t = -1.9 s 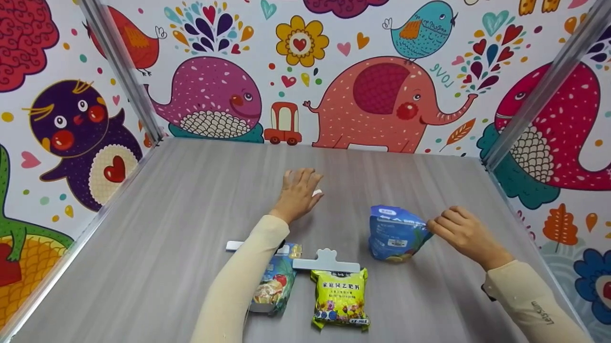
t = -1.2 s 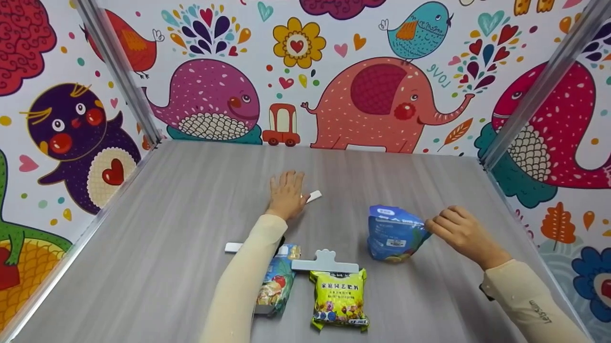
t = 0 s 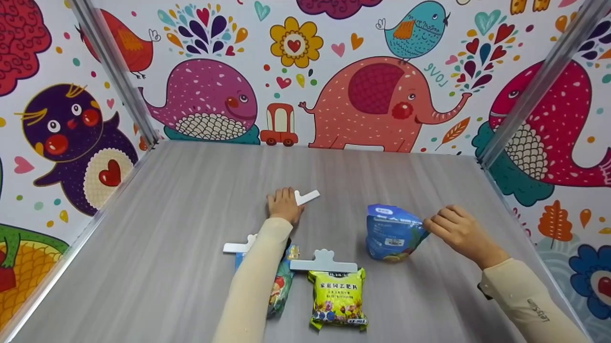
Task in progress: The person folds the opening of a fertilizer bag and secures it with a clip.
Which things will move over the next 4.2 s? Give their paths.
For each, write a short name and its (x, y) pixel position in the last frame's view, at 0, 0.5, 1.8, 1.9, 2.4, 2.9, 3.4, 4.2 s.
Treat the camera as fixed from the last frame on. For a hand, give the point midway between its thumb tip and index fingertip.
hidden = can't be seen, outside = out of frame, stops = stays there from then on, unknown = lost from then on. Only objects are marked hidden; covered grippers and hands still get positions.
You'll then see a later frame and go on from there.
white bag clip: (296, 201) (295, 200) (295, 202) (295, 201) (299, 201) (304, 201) (314, 202) (324, 203)
left hand: (297, 201) (294, 203) (299, 197) (300, 197) (303, 199) (309, 200) (320, 201) (328, 202)

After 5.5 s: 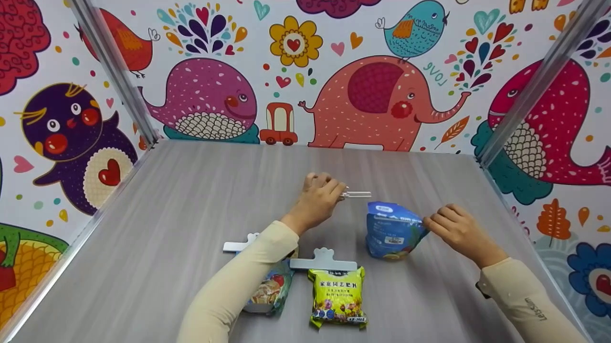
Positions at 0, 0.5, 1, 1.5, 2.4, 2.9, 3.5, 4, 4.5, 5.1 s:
white bag clip: (339, 194) (351, 196) (370, 203) (381, 212) (386, 214) (386, 213) (389, 215) stops
left hand: (343, 196) (355, 198) (370, 206) (378, 211) (386, 216) (389, 215) (391, 216) (391, 219) stops

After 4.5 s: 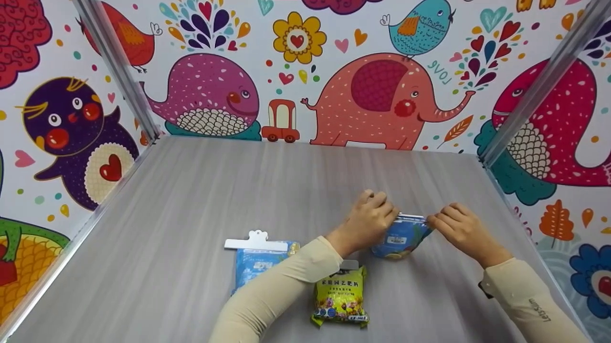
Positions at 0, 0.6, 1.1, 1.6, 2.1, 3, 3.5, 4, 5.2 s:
left hand: (396, 220) (394, 223) (394, 221) (383, 216) (378, 217) stops

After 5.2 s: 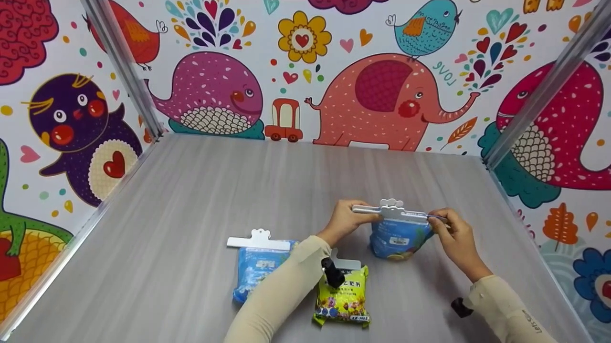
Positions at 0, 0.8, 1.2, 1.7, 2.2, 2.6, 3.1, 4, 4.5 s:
blue fertilizer pouch with fruit print: (399, 236) (399, 236) (400, 236) (403, 240) (406, 245) (408, 252) (411, 258) (419, 271) (422, 278)
white bag clip: (390, 211) (390, 209) (390, 208) (393, 209) (395, 211) (395, 214) (396, 220) (402, 231) (404, 236)
left hand: (379, 220) (380, 216) (380, 216) (383, 218) (385, 219) (386, 224) (387, 228) (392, 241) (394, 245)
right hand: (431, 223) (431, 219) (432, 219) (435, 220) (436, 222) (436, 227) (436, 230) (441, 241) (443, 246)

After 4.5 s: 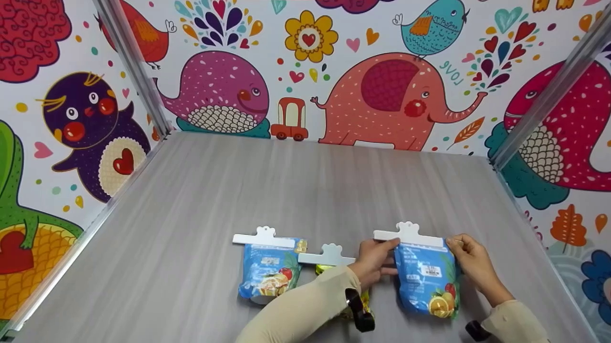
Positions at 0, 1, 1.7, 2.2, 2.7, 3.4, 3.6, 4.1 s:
blue fertilizer pouch with fruit print: (427, 277) (437, 296) (440, 301) stops
white bag clip: (409, 235) (415, 252) (416, 258) stops
left hand: (398, 244) (401, 261) (405, 266) (408, 268) (407, 269) (407, 271) stops
right hand: (448, 245) (453, 266) (453, 273) stops

